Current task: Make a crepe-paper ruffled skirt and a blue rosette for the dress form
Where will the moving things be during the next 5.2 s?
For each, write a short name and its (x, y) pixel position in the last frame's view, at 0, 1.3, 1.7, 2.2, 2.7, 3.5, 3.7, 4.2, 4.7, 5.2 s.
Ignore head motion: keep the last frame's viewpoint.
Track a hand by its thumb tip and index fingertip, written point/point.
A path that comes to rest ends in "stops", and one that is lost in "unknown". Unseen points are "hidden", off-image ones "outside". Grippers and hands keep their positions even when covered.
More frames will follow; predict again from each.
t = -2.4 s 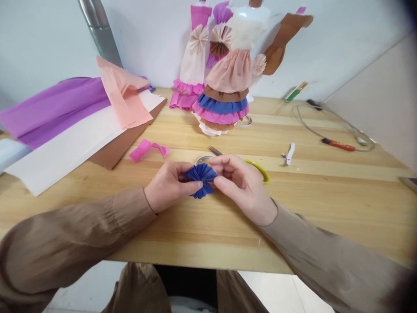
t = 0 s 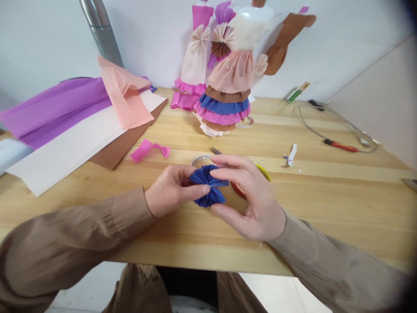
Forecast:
blue pleated paper rosette: (208, 185) (210, 185) (212, 179) (212, 183) (211, 182) (213, 177) (213, 175) (208, 193) (204, 216) (204, 216)
white tape roll: (205, 163) (205, 163) (205, 163) (205, 163) (205, 163) (205, 163) (205, 163) (205, 163) (209, 171) (207, 171)
left hand: (220, 193)/(217, 191) (209, 172)/(203, 187) (213, 184)/(201, 157) (205, 188)/(213, 179) (203, 180)/(206, 183) (209, 181)/(202, 166) (213, 186)/(202, 165) (200, 193)/(205, 191) (193, 166)/(186, 171) (184, 167)/(180, 173)
right hand: (212, 202)/(209, 177) (218, 183)/(216, 189) (220, 176)/(221, 183) (219, 180)/(218, 186) (219, 178)/(218, 185) (220, 174)/(220, 181) (221, 173)/(220, 179) (234, 165)/(223, 166) (228, 168)/(218, 170) (211, 186)/(209, 182)

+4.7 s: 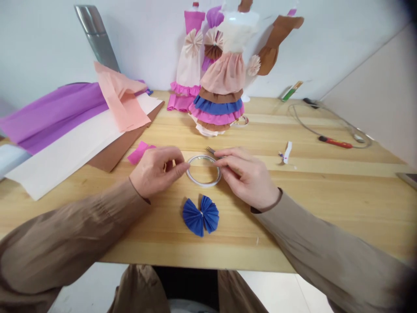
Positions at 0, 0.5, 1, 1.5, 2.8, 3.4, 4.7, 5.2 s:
white tape roll: (204, 170) (202, 171) (203, 170) (200, 169) (200, 160) (202, 156) (200, 154) (189, 143)
scissors with red and yellow handles: (237, 168) (237, 168) (237, 168) (237, 168) (272, 203) (233, 203) (222, 190) (250, 180)
left hand: (188, 166)/(182, 172) (180, 168)/(177, 174) (179, 165)/(173, 173) (189, 160)/(182, 173) (193, 155)/(185, 168) (196, 151)/(187, 166) (202, 166)/(186, 178) (192, 156)/(184, 164)
right hand: (223, 167)/(214, 169) (207, 185)/(205, 182) (209, 183)/(203, 184) (220, 170)/(215, 175) (280, 217)/(240, 187) (237, 202)/(211, 208) (211, 187)/(206, 194) (243, 187)/(239, 165)

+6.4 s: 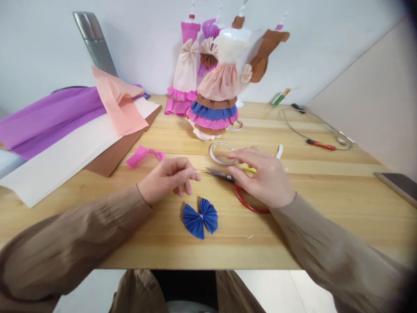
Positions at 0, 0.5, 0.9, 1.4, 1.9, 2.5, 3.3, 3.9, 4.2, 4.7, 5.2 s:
blue pleated paper rosette: (200, 217) (200, 217) (200, 217) (201, 228) (199, 226) (194, 223) (187, 201) (191, 185) (191, 189) (196, 189) (195, 190)
small strip of tape: (197, 175) (202, 181) (212, 187) (208, 215) (213, 225) (218, 225) (216, 207) (221, 199) (220, 201) (207, 189) (204, 191)
left hand: (203, 172)/(196, 181) (209, 182)/(200, 189) (204, 187)/(179, 193) (184, 208)/(185, 210) (190, 219)/(189, 206) (191, 190)/(186, 195) (196, 168)/(190, 181) (200, 190)/(197, 185) (198, 194)/(198, 191) (205, 195)/(203, 188) (202, 196)/(201, 190)
right hand: (226, 166)/(219, 158) (207, 178)/(210, 187) (215, 184)/(222, 190) (209, 216)/(218, 213) (213, 228)/(219, 222) (216, 220)/(226, 222) (217, 203)/(224, 205) (222, 195)/(229, 204) (222, 194)/(230, 203) (212, 187)/(218, 196) (208, 190)/(213, 199)

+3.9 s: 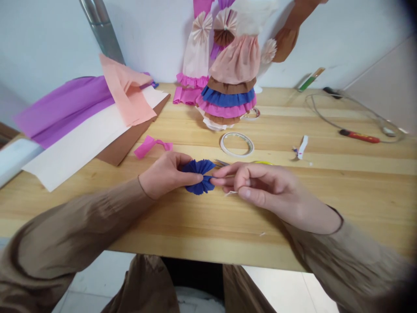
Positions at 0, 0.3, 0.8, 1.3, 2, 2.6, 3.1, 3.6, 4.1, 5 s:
blue pleated paper rosette: (199, 177) (199, 181) (204, 181) (204, 182) (203, 185) (200, 181) (199, 179) (199, 177) (200, 176) (184, 166)
small strip of tape: (231, 193) (230, 194) (216, 181) (213, 184) (212, 184) (212, 187) hidden hidden hidden (196, 169)
left hand: (208, 182)/(206, 177) (206, 186)/(207, 183) (214, 187)/(212, 180) (211, 189)/(209, 182) (214, 187)/(204, 187) (216, 186)/(208, 180) (213, 188)/(207, 180) (211, 185)/(204, 178) (216, 185)/(211, 173) (197, 169)/(190, 162)
right hand: (234, 188)/(241, 198) (234, 188)/(242, 197) (222, 180)/(228, 189) (218, 183)/(222, 192) (216, 185)/(221, 194) (214, 187)/(219, 196) (214, 186)/(214, 197) (214, 188)/(211, 196) (214, 187)/(208, 193) (210, 194)/(196, 173)

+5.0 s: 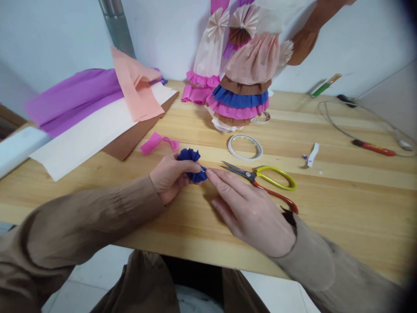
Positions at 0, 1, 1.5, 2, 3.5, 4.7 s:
blue pleated paper rosette: (192, 165) (202, 176) (209, 181) (216, 183) (217, 189) (215, 188)
small strip of tape: (203, 169) (214, 180) (221, 184) (227, 181) hidden hidden
left hand: (204, 169)/(198, 161) (217, 180)/(208, 174) (225, 188)/(214, 180) (229, 187)/(222, 187) (227, 198)/(222, 193) (227, 196)/(219, 193)
right hand: (216, 195)/(203, 173) (229, 188)/(214, 191) (226, 182)/(226, 190) (236, 178)/(235, 185) (235, 185)/(230, 183) (234, 190)/(232, 191)

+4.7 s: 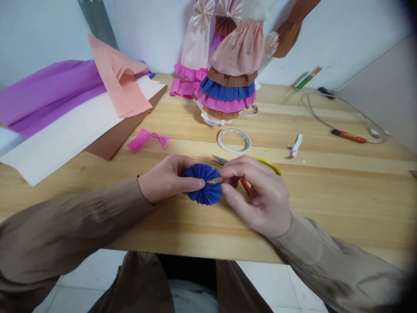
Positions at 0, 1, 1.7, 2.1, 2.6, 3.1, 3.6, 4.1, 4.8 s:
blue pleated paper rosette: (204, 183) (210, 187) (210, 193) (209, 192) (212, 185) (210, 187) (210, 189) (210, 188) (211, 174)
left hand: (215, 191)/(208, 188) (223, 196)/(212, 192) (217, 200)/(208, 197) (217, 199)/(207, 196) (223, 200)/(217, 189) (218, 201)/(213, 190) (217, 203)/(211, 193) (217, 201)/(211, 193) (214, 177)/(210, 169)
right hand: (223, 184)/(220, 185) (224, 185)/(223, 192) (221, 185)/(212, 175) (219, 187)/(217, 190) (223, 182)/(229, 190) (221, 188)/(216, 184) (218, 192)/(220, 197) (216, 192)/(218, 194) (224, 179)/(227, 184)

